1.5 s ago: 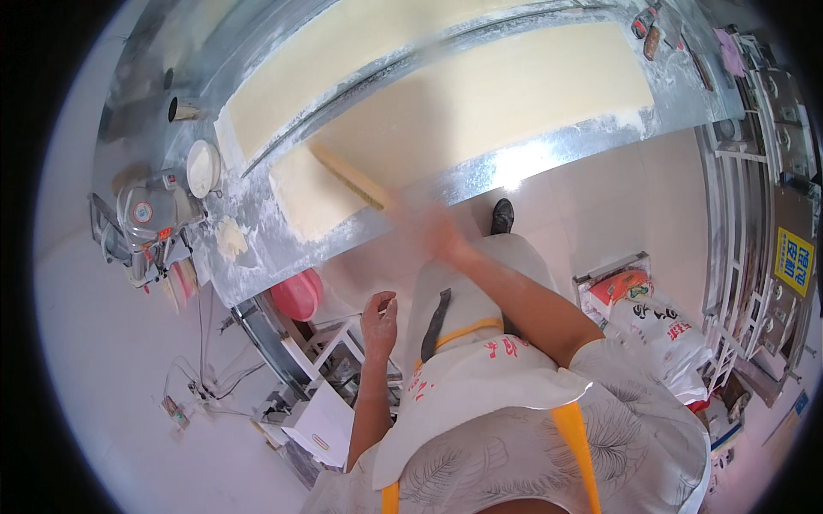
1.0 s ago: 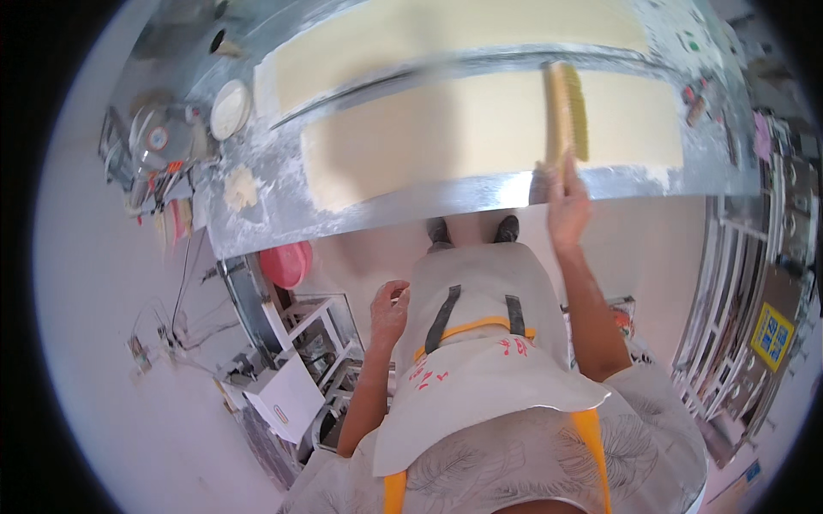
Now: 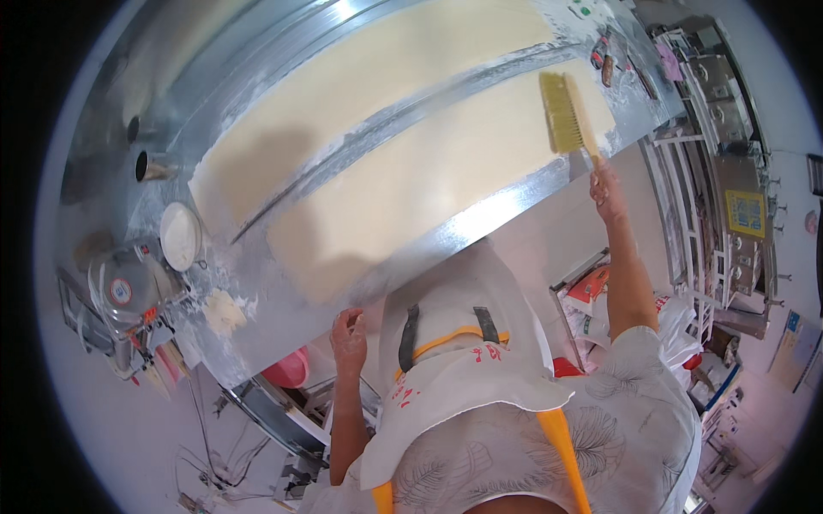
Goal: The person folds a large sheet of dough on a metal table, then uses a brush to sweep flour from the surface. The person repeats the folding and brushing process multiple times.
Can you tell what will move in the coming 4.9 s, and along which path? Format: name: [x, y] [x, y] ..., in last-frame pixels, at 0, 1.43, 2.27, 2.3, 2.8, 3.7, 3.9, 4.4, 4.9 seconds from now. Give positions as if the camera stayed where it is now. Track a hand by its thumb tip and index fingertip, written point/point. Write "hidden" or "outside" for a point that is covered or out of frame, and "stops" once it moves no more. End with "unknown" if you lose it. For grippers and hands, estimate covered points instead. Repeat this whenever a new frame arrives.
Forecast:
wooden hand brush with yellow bristles: [572, 120] [619, 52] stops
large rectangular dough sheet: [354, 90] [446, 36] [442, 32] [442, 32] [440, 33] [422, 45] [419, 46] [417, 40] [430, 53]
left hand: [360, 319]/[359, 312] [520, 46]/[518, 43] [513, 31]/[509, 32] [513, 32]/[509, 32] [501, 16]/[496, 13] [482, 6]/[472, 7] [483, 5]/[473, 6] outside outside
right hand: [596, 163]/[586, 160] [584, 65]/[581, 61] [523, 29]/[522, 28] [523, 29]/[522, 28] [540, 45]/[543, 40] [540, 50]/[540, 42] [539, 51]/[540, 42] [540, 52]/[541, 43] [558, 17]/[558, 16]

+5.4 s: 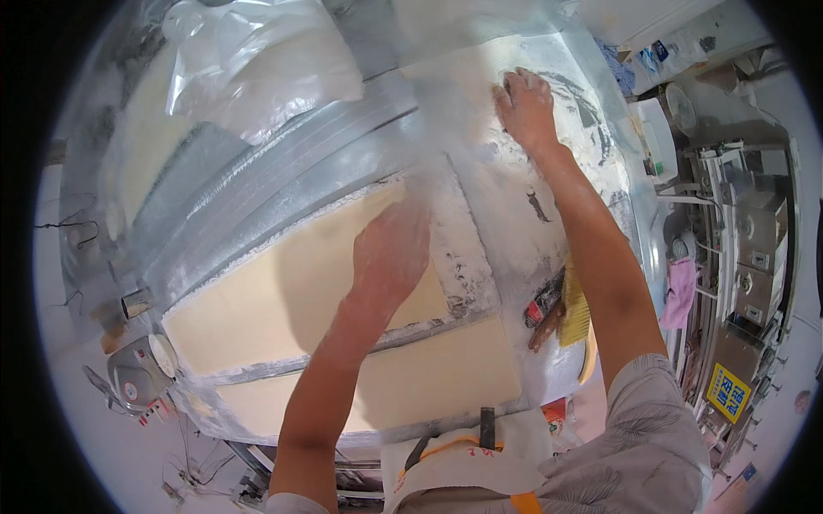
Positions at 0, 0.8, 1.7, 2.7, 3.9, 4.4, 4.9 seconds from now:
left hand: [425, 219]/[419, 217] [377, 296]/[377, 294] [400, 353]/[397, 349] [309, 429]/[313, 427] [298, 431]/[301, 429] [332, 427]/[334, 427] [337, 426]/[340, 425]
right hand: [502, 86]/[512, 71] [588, 130]/[584, 113] [525, 118]/[514, 114] [215, 311]/[221, 305] [506, 286]/[514, 277] [489, 188]/[507, 169] [467, 224]/[456, 218]

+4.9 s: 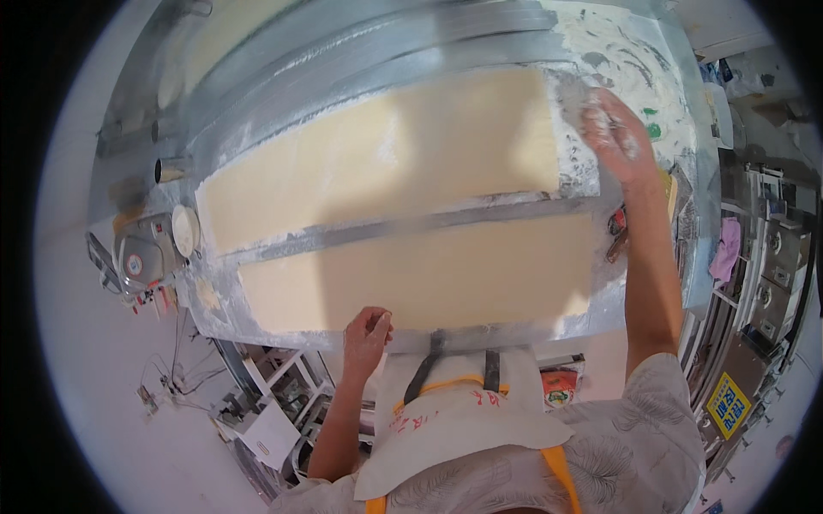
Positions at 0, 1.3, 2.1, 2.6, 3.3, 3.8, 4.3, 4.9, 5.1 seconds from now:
wooden hand brush with yellow bristles: [669, 195] [669, 195] [669, 195] [669, 195] [669, 195] [654, 217] [566, 140] [300, 182] [502, 144]
left hand: [387, 315]/[388, 316] [240, 302]/[240, 299] [240, 299]/[239, 297] [241, 299]/[240, 297] [245, 295]/[247, 292] [260, 339]/[257, 337] [291, 352]/[290, 351] [293, 357]/[293, 356] [300, 361]/[299, 359]
right hand: [597, 106]/[585, 103] [203, 233]/[201, 221] [199, 201]/[203, 198] [231, 172]/[237, 173] [337, 239]/[341, 224] [650, 264]/[664, 261] [540, 207]/[571, 184] [328, 213]/[327, 195] [510, 201]/[506, 193]

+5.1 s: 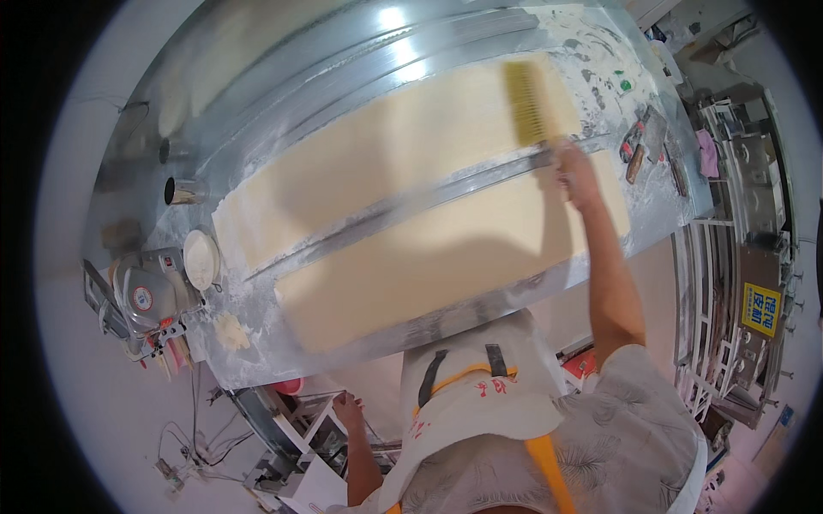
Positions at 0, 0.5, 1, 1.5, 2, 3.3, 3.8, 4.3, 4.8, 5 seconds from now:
wooden hand brush with yellow bristles: [534, 109] [586, 87] [470, 142] [245, 232] [254, 249] [317, 212] [388, 152] [535, 118] [620, 89] [516, 90]
left hand: [348, 392]/[346, 391] [366, 386]/[365, 386] [352, 394]/[351, 394] [323, 402]/[325, 401] [326, 405]/[327, 404] [316, 356]/[321, 357] [388, 318]/[392, 317] [421, 274]/[422, 277] [521, 148]/[518, 143] [536, 172]/[532, 171]
right hand: [555, 146]/[547, 144] [594, 140]/[599, 119] [510, 189]/[511, 159] [284, 260]/[274, 235] [304, 272]/[303, 255] [383, 234]/[382, 220] [451, 163]/[443, 155] [564, 167]/[558, 157] [640, 131]/[637, 121] [579, 135]/[564, 130]

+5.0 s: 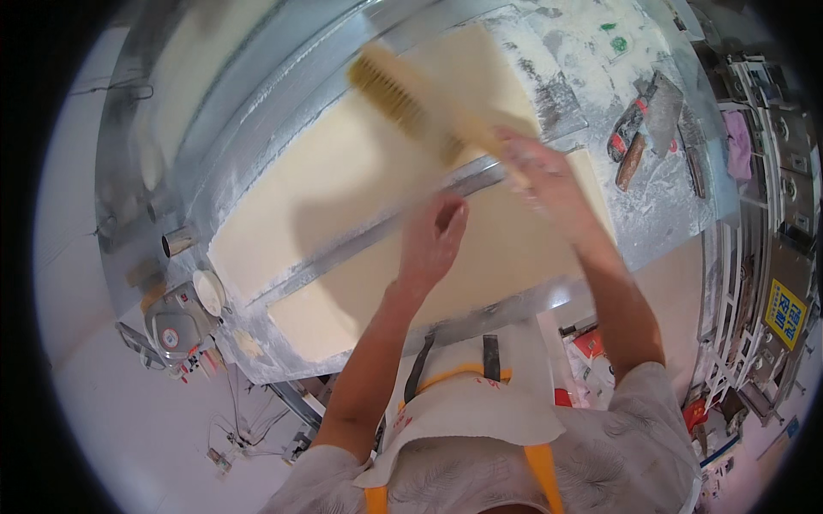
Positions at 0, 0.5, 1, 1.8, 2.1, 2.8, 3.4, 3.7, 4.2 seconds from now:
wooden hand brush with yellow bristles: [418, 107] [464, 100] [628, 85] [631, 101] stops
large rectangular dough sheet: [360, 161] [360, 161] [360, 161] [383, 141] stops
left hand: [463, 208]/[460, 205] [471, 227]/[468, 222] [513, 144]/[504, 131] [512, 131]/[507, 119] [508, 127]/[502, 121] [502, 130]/[494, 118] [504, 129]/[499, 121] stops
right hand: [517, 151]/[503, 138] [542, 137]/[532, 125] [634, 132]/[642, 115] [537, 130]/[539, 114] [528, 126]/[540, 109] [522, 119]/[535, 102] [525, 122]/[536, 108] stops

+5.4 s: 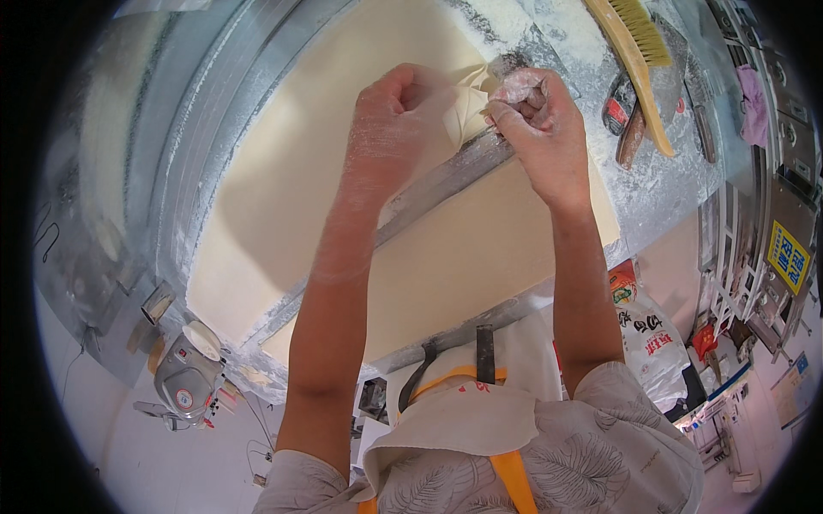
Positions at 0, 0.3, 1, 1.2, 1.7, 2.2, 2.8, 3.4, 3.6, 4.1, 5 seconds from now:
large rectangular dough sheet: [324, 135] [321, 135] [304, 157] [301, 162] [322, 171] [285, 178] [287, 174] [291, 174] [289, 176] [287, 174] [290, 182]
left hand: [453, 97]/[446, 93] [454, 99]/[449, 92] [380, 119]/[372, 88] [411, 83]/[415, 52] [357, 93]/[358, 95] [381, 92]/[380, 94] [362, 69]/[365, 84] [388, 110]/[373, 79] [391, 84]/[382, 67] [377, 76]/[359, 64] [328, 101]/[320, 107]
right hand: [494, 104]/[502, 84] [475, 106]/[486, 90] [490, 107]/[483, 95] [487, 108]/[479, 96] [512, 110]/[503, 99] [414, 79]/[420, 40] [446, 42]/[448, 40] [457, 48]/[459, 50] [461, 51]/[463, 49] [404, 71]/[388, 51] [407, 25]/[414, 21]

